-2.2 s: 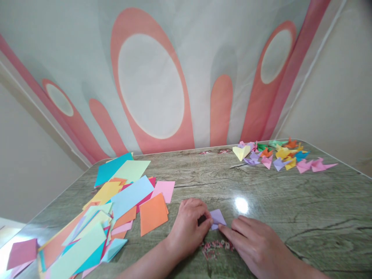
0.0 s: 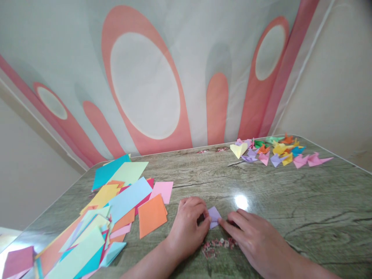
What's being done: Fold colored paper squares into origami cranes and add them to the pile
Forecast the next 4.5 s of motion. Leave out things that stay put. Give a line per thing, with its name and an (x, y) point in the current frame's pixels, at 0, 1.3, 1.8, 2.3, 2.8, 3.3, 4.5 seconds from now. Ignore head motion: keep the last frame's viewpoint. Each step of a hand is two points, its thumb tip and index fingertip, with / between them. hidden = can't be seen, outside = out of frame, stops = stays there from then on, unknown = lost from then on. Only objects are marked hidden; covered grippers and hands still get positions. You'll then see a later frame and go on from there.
right hand: (235, 235)/(221, 225) (234, 228)/(221, 226) (225, 223)/(225, 228) (223, 223)/(224, 230) (221, 220)/(224, 226) (221, 220)/(225, 226) (237, 240)/(218, 226)

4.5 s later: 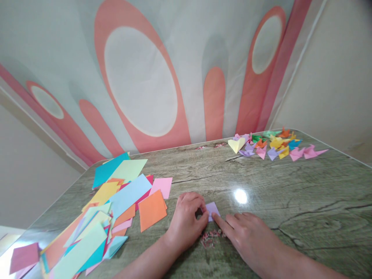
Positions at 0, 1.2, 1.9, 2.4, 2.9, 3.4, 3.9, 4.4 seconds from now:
left hand: (205, 213)/(206, 215) (206, 212)/(210, 214) (207, 236)/(214, 220) (202, 230)/(215, 213) (205, 227)/(218, 212) (204, 224)/(218, 211) (205, 230)/(218, 213) (203, 233)/(218, 217)
right hand: (234, 230)/(215, 218) (230, 233)/(214, 220) (234, 212)/(224, 217) (232, 221)/(223, 224) (231, 218)/(217, 215) (222, 213)/(220, 219) (223, 208)/(223, 212) (221, 206)/(224, 209)

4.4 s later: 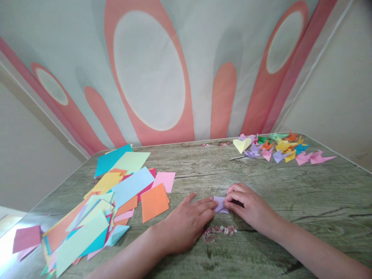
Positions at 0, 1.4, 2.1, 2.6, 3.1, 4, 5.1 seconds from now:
left hand: (206, 228)/(222, 214) (209, 230)/(225, 214) (211, 233)/(225, 215) (211, 230)/(226, 215) (213, 236)/(227, 217) (218, 237)/(230, 218) (217, 235)/(232, 218)
right hand: (225, 203)/(227, 207) (225, 200)/(229, 205) (231, 200)/(225, 203) (233, 203)/(227, 205) (228, 202)/(231, 208) stops

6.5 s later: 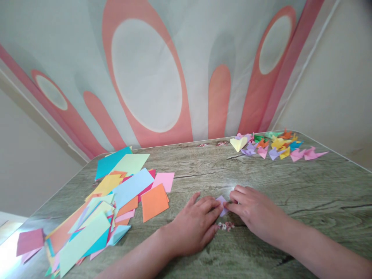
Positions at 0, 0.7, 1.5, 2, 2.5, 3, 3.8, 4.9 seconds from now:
small lavender origami paper: (221, 205) (222, 205) (223, 205) (220, 210) (217, 209) (212, 199) (218, 205) (217, 202)
left hand: (220, 230)/(228, 210) (219, 230)/(227, 214) (218, 229)/(230, 212) (212, 213)/(216, 213) (219, 220)/(222, 201) (216, 204)/(210, 201) (217, 215)/(216, 217) (215, 209)/(215, 212)
right hand: (232, 210)/(229, 212) (231, 221)/(226, 223) (235, 206)/(226, 209) (240, 195)/(229, 197) (236, 199)/(226, 200) (222, 216)/(223, 207) (225, 213)/(228, 216) (226, 205)/(227, 211)

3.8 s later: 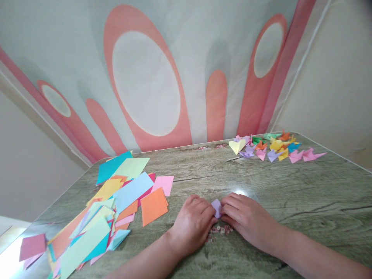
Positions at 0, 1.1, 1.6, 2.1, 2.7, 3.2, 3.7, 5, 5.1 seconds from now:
left hand: (215, 219)/(215, 220) (213, 213)/(214, 216) (215, 213)/(213, 217) (214, 211)/(213, 211) (211, 209)/(210, 211) (211, 209)/(210, 211) (210, 209)/(211, 205) (215, 211)/(214, 212) (215, 213)/(215, 214)
right hand: (224, 217)/(226, 220) (224, 208)/(225, 215) (224, 211)/(227, 215) (223, 208)/(225, 213) (224, 207)/(226, 212) (224, 208)/(226, 212) (226, 209)/(226, 211) (224, 212)/(225, 215) (224, 212)/(224, 215)

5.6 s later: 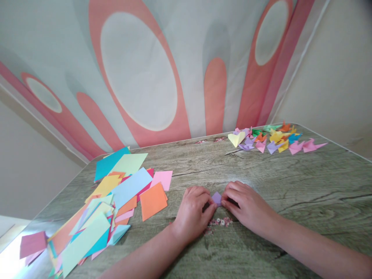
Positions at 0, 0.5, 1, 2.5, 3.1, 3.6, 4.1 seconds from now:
left hand: (216, 205)/(215, 207) (215, 206)/(213, 207) (216, 206)/(213, 207) (216, 207)/(216, 209) (217, 207)/(219, 206) (215, 208)/(218, 208) (212, 218)/(223, 209)
right hand: (223, 201)/(224, 205) (225, 203)/(227, 207) (222, 201)/(225, 204) (235, 213)/(221, 206) (247, 216)/(235, 212) (242, 210)/(229, 207) (239, 190)/(227, 193)

